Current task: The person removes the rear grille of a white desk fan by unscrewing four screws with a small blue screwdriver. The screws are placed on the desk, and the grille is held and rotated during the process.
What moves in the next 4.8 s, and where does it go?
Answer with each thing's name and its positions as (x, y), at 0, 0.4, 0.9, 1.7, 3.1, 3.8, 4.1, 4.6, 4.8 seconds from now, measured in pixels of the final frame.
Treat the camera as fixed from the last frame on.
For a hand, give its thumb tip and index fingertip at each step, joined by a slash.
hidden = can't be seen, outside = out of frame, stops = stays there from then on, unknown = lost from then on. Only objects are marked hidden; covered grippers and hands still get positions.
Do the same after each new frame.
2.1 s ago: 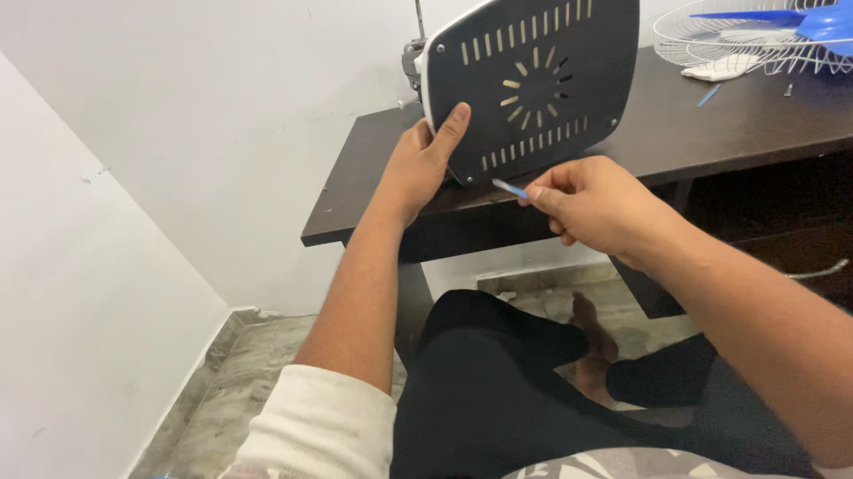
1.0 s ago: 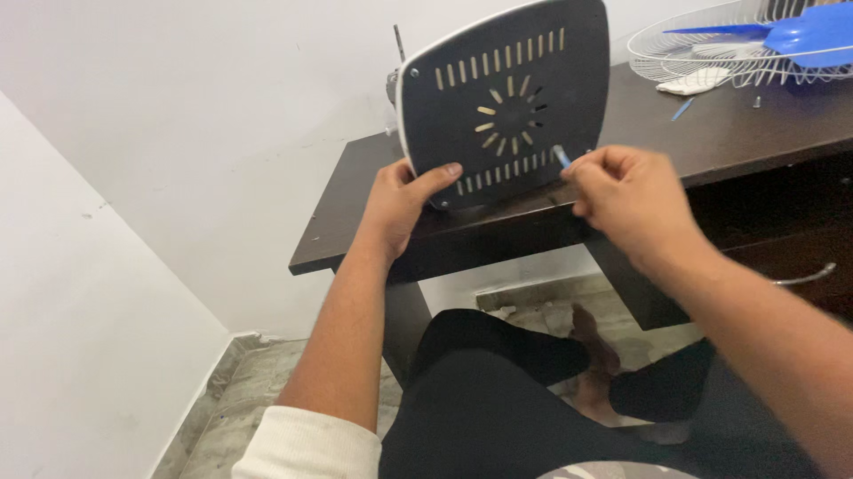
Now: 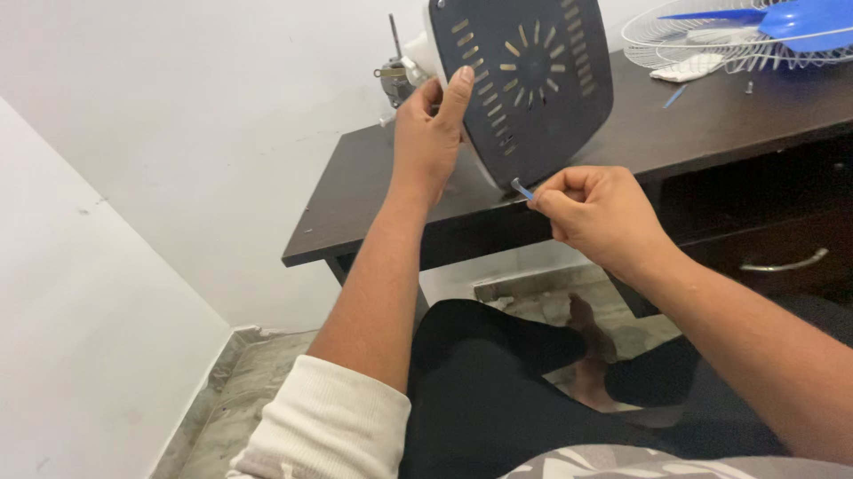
white desk fan body with dark vented base: (532, 64) (566, 55) (556, 49) stops
small blue screwdriver: (529, 196) (542, 193) (566, 175) (558, 171) (571, 180) (559, 171) stops
small silver screw: (514, 181) (514, 181) (514, 181) (536, 170) (542, 167) (538, 167) (536, 165) stops
left hand: (467, 75)/(476, 94) (552, 128)/(537, 132) (543, 137)/(537, 142) (537, 142)/(527, 147) (535, 168)/(528, 135) (534, 167)/(530, 141) (534, 165)/(525, 140) (537, 170)/(527, 141) (538, 172)/(525, 140)
right hand: (537, 199)/(537, 215) (548, 196)/(550, 213) (578, 174)/(570, 185) (576, 181)/(578, 168) (590, 192)/(584, 183) (573, 162)/(575, 174) (584, 158)/(570, 170) (574, 162)/(587, 177) (567, 162)/(572, 173)

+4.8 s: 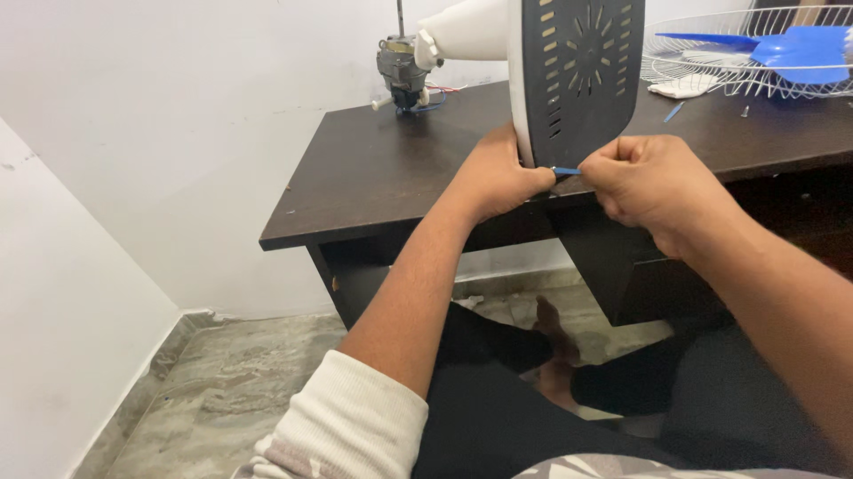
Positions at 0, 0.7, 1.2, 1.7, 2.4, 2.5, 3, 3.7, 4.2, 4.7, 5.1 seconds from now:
right hand: (583, 169)/(587, 180) (593, 162)/(586, 187) (575, 170)/(582, 168) (569, 168)/(578, 163) (582, 165)/(590, 160) (582, 169)/(588, 164) (575, 167)/(578, 169) (576, 163)/(576, 165) (587, 181)/(576, 172) (575, 169)/(580, 178) (589, 176)/(588, 173)

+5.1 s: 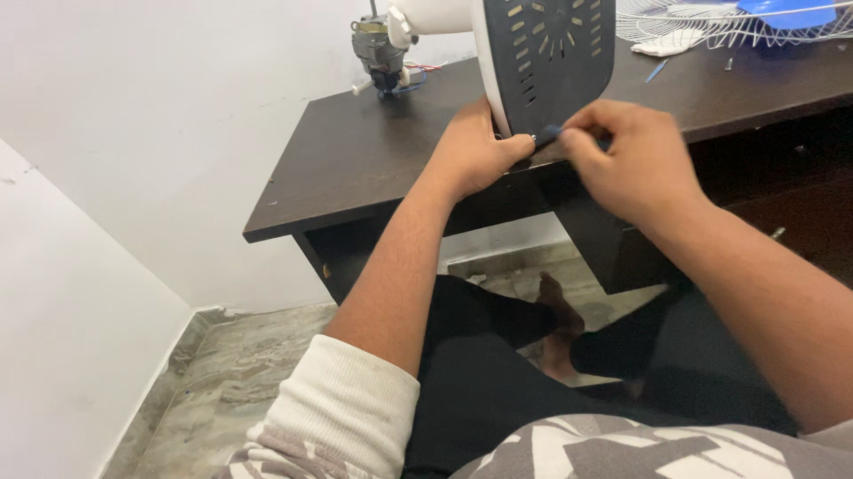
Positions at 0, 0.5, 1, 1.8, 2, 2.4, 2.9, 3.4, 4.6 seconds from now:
white desk fan body with dark vented base: (552, 20) (561, 20) (561, 16) (560, 10) (564, 8) (564, 9) (565, 12) (566, 8) (558, 8)
small blue screwdriver: (553, 132) hidden hidden hidden hidden hidden hidden (580, 132) (580, 132)
small silver screw: (533, 137) (538, 137) (533, 133) (535, 134) (536, 133) (539, 133) (557, 118) hidden (744, 63)
left hand: (528, 140)/(509, 115) (533, 146)/(515, 116) (527, 151)/(525, 108) (541, 109)/(523, 107) (540, 109)/(528, 112) (540, 111)/(530, 114) (540, 113)/(531, 118) (540, 114)/(524, 116) (531, 120)/(518, 121)
right hand: (571, 140)/(572, 138) (583, 129)/(591, 119) (538, 135)/(556, 136) (539, 136)/(553, 134) (542, 135)/(558, 137) (541, 136)/(557, 139) (563, 115)/(573, 122) (785, 57)/(786, 40) (767, 81)/(770, 85)

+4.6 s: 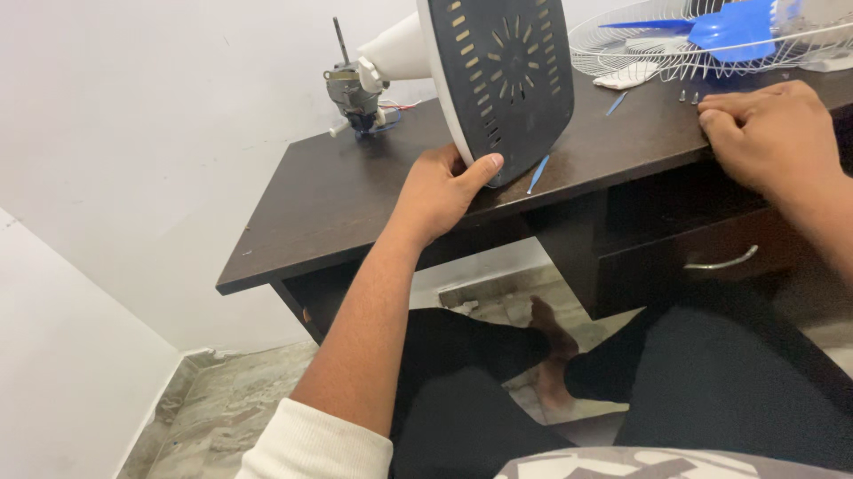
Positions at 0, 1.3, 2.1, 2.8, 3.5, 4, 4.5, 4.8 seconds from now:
white desk fan body with dark vented base: (513, 60) (514, 63) (515, 62) (515, 59) (518, 63) (518, 60) (517, 60) (499, 70)
small blue screwdriver: (538, 173) (538, 173) (538, 173) (538, 173) (542, 178) (544, 182) (554, 173) (557, 174)
left hand: (496, 161)/(486, 161) (497, 161)/(486, 158) (494, 162)/(482, 156) (496, 163)/(485, 157) (497, 161)/(486, 154) (498, 161)/(483, 159) (490, 156)/(476, 153) (460, 159)/(452, 152)
right hand: (716, 113)/(720, 116) (697, 129)/(702, 107) (716, 134)/(716, 111) (718, 135)/(718, 110) (695, 143)/(710, 128) (549, 207)/(534, 182) (553, 197)/(550, 188) (554, 193)/(550, 186)

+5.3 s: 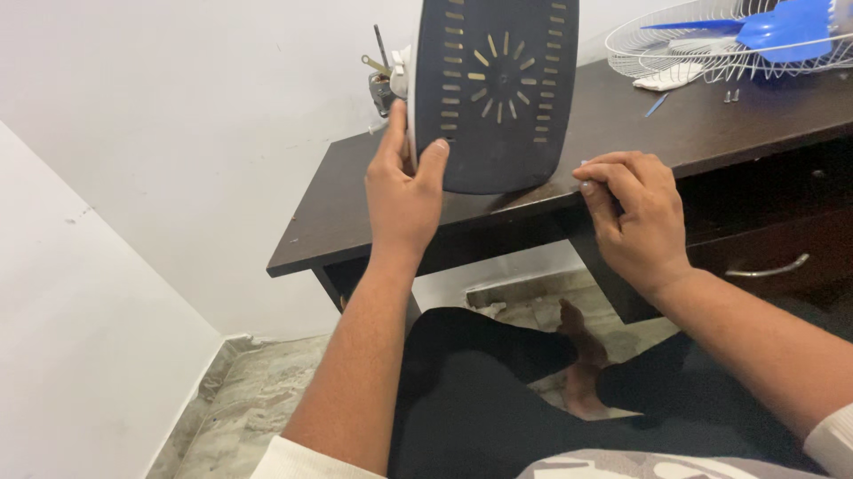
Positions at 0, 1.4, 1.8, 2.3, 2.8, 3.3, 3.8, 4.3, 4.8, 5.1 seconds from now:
white desk fan body with dark vented base: (501, 77) (500, 110) (500, 102) (470, 76) (462, 93) (471, 84) (495, 80) (496, 80) (497, 77) (511, 76)
small blue screwdriver: (584, 169) (585, 173) (584, 172) (588, 166) (587, 167) (585, 166) (583, 179) (590, 169) (580, 186) (515, 225)
left hand: (439, 142)/(398, 101) (453, 176)/(432, 173) (443, 151)/(426, 153) (383, 49)/(341, 35) (399, 11)/(369, 11) (415, 93)/(428, 93) (453, 105)/(460, 107) (465, 114)/(472, 135) (468, 121)/(474, 140) (482, 132)/(482, 154)
right hand: (582, 182)/(579, 176) (584, 184)/(584, 178) (581, 185)/(584, 177) (587, 184)/(585, 174) (588, 191)/(583, 179) (588, 193)/(583, 183) (585, 184)/(588, 181) (609, 169)/(610, 170) (590, 201)/(587, 189) (512, 235)/(511, 239)

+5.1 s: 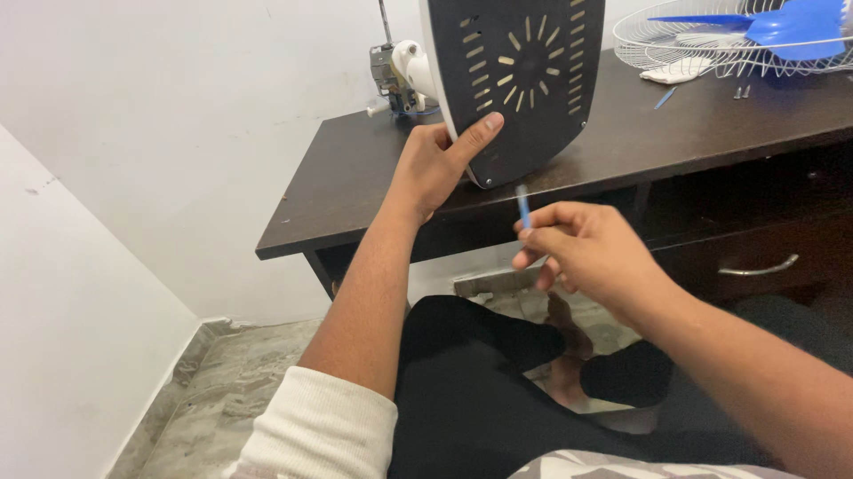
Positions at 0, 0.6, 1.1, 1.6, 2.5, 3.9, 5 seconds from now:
small blue screwdriver: (526, 220) (510, 210) (509, 206) (502, 196) (499, 201) (500, 218) (505, 226)
right hand: (522, 230)/(520, 234) (521, 208)/(501, 222) (522, 203)/(507, 215) (513, 206)/(516, 217) (495, 198)/(497, 215) (496, 213)/(501, 224) (500, 211)/(499, 221)

